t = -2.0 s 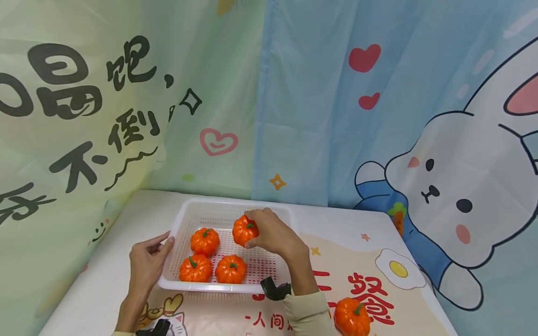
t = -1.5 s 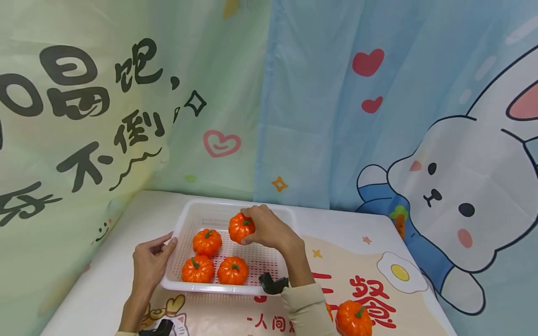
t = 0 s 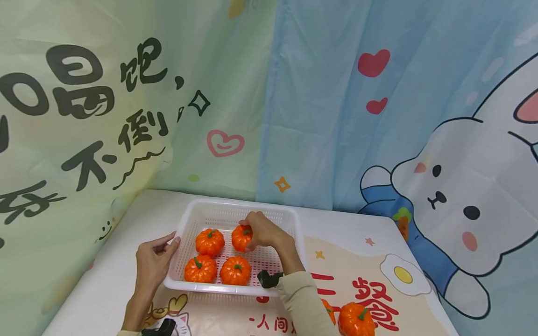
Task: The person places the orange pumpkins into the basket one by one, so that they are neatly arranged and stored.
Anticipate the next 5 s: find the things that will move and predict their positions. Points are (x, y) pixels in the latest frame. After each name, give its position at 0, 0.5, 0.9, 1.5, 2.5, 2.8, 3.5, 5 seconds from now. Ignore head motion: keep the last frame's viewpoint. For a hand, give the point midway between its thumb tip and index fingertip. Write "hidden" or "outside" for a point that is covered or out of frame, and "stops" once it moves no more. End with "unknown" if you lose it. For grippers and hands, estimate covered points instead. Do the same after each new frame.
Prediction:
right hand: (250, 236) (247, 238) (244, 241) (247, 240) (261, 231) (269, 232) (292, 240) (319, 295)

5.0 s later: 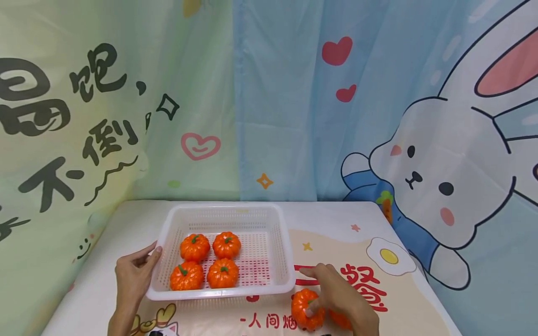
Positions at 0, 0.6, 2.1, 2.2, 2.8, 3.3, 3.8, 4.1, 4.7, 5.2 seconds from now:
orange toy pumpkin: (308, 309) (308, 309) (313, 301) (313, 299) (313, 295) (311, 291) (306, 288) (301, 284) (290, 272) (277, 266)
right hand: (307, 286) (309, 298) (313, 295) (314, 294) (315, 290) (312, 286) (307, 283) (303, 279) (294, 268) (281, 261)

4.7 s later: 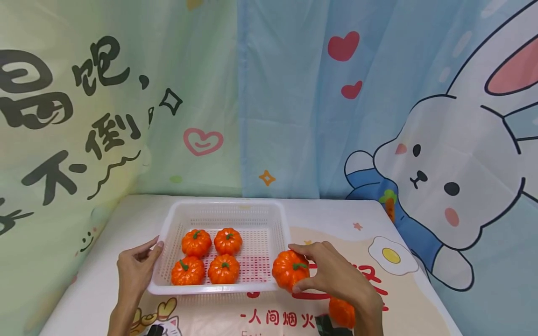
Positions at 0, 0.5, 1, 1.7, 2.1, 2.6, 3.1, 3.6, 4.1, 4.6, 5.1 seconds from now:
orange toy pumpkin: (291, 271) (278, 264) (271, 261) (267, 263) (265, 264) (262, 265) (259, 267) stops
right hand: (295, 266) (282, 259) (275, 256) (272, 258) (270, 259) (268, 259) (266, 262) stops

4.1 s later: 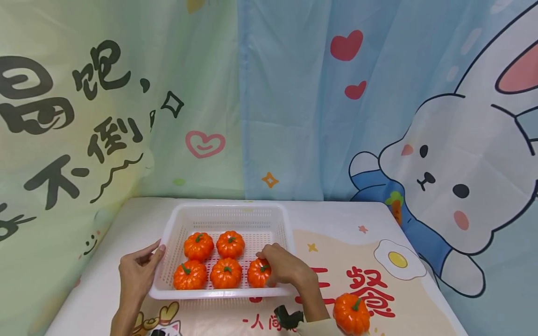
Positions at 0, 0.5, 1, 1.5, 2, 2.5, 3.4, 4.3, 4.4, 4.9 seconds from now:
right hand: (267, 269) (268, 268) (268, 268) (270, 262) (278, 258) (297, 263) (332, 276) (348, 299) (348, 301) (348, 304)

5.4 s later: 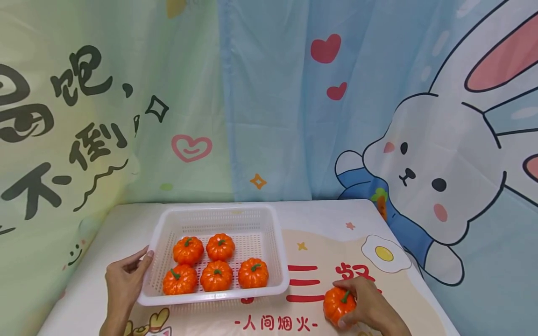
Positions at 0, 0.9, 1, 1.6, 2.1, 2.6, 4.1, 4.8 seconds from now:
orange toy pumpkin: (340, 306) (331, 294) (330, 292) (323, 282) (313, 277) (302, 270) (260, 246) (250, 240)
right hand: (337, 297) (331, 286) (330, 285) (323, 276) (316, 271) (308, 265) (272, 241) (261, 235)

